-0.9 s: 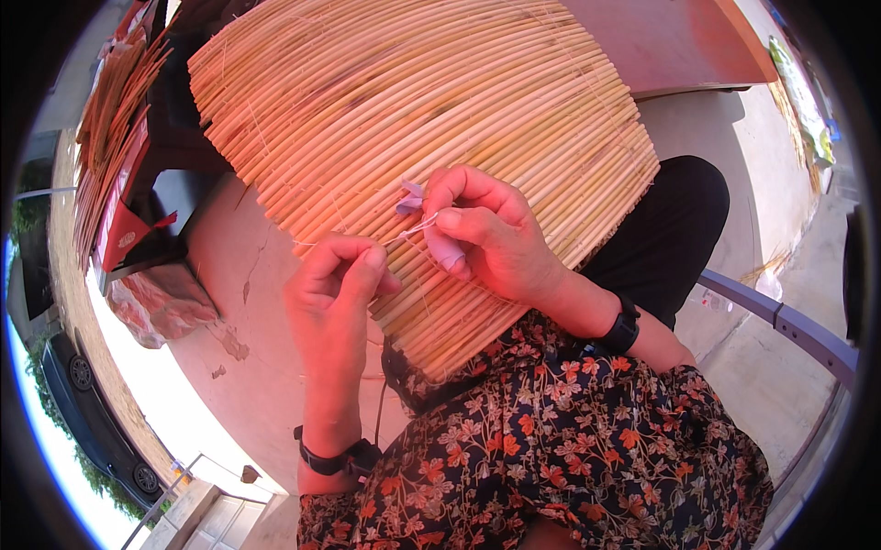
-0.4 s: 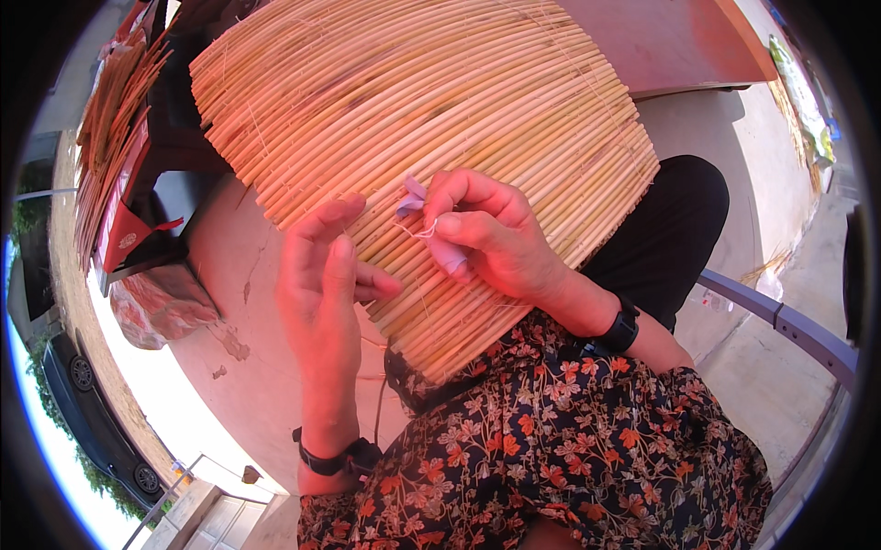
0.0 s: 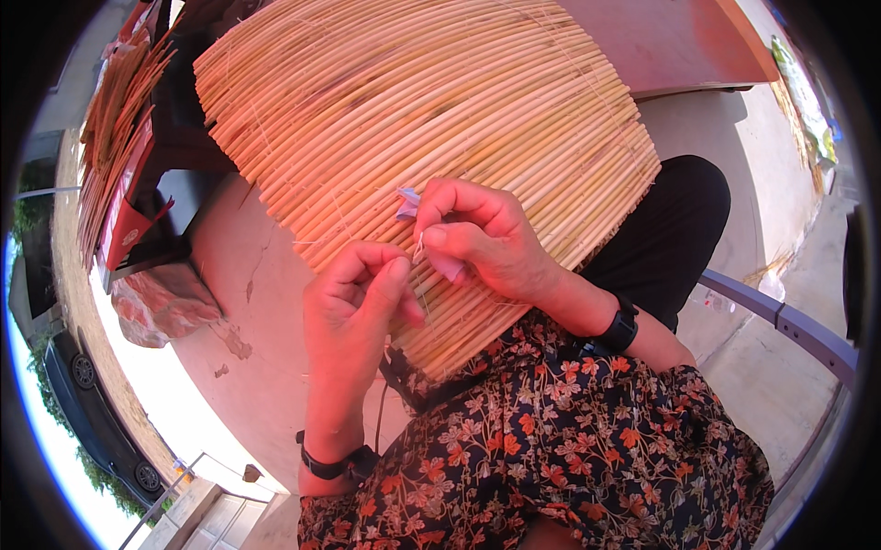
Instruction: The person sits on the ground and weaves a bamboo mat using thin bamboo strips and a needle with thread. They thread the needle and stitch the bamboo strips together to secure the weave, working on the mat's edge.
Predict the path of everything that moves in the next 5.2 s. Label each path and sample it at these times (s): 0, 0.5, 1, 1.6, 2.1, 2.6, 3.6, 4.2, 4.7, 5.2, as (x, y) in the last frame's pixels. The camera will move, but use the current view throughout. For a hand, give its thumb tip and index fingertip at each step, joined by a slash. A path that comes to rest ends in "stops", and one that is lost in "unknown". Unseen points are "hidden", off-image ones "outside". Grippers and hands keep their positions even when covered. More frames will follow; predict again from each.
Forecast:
small lavender thread spool: (434, 246) (435, 248) (427, 248) (367, 178) (343, 178) (341, 182) (355, 203) (361, 202) (359, 209) (349, 205)
needle with white thread: (417, 252) (411, 250) (402, 258) (309, 247) (304, 243) (293, 255) (329, 226) (334, 223) (327, 241) (337, 281)
left hand: (398, 265)/(400, 254) (405, 263)/(404, 262) (385, 253)/(389, 252) (308, 269)/(321, 270) (295, 262)/(312, 261) (277, 267)/(294, 263) (329, 242)/(342, 249) (329, 241)/(341, 243) (310, 264)/(317, 270) (345, 332)/(344, 338)
right hand: (429, 234)/(424, 234) (431, 232)/(426, 238) (422, 259)/(420, 258) (345, 235)/(330, 227) (329, 237)/(332, 226) (338, 236)/(339, 225) (343, 215)/(321, 208) (340, 200)/(334, 207) (342, 182)/(342, 200) (343, 176)/(348, 197)

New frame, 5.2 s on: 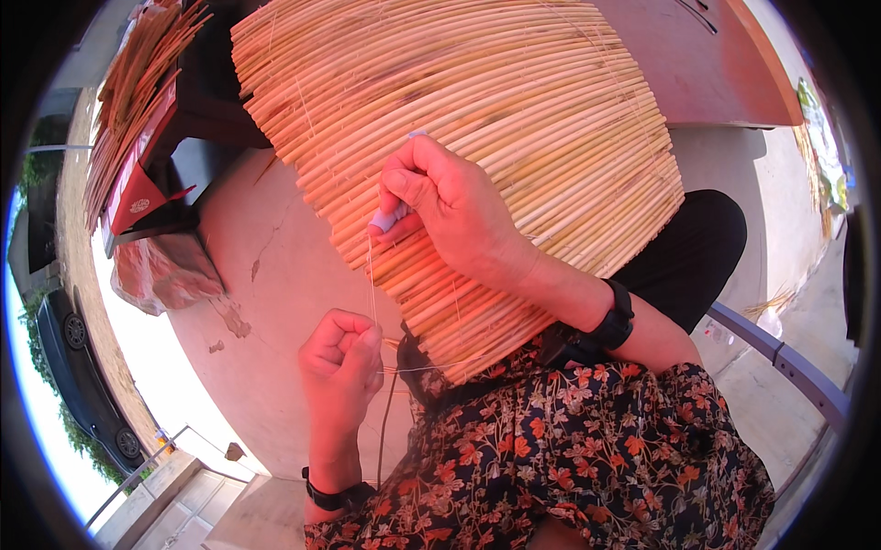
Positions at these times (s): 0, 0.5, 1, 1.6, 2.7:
woven bamboo mat: (458, 148) (458, 148) (482, 139) (523, 114) (501, 117)
small lavender thread spool: (395, 199) (403, 202) (413, 195) hidden (611, 167)
needle with white thread: (372, 275) (402, 285) (385, 252) (598, 40) (493, 54)
left hand: (371, 327)/(368, 334) (422, 344)/(423, 338) (359, 232)/(358, 219) (359, 233)/(367, 209) (358, 232)/(353, 209)
right hand: (392, 168)/(393, 191) (399, 172)/(394, 192) (405, 172)/(399, 187) (598, 121)/(596, 114) (620, 126)/(614, 143)

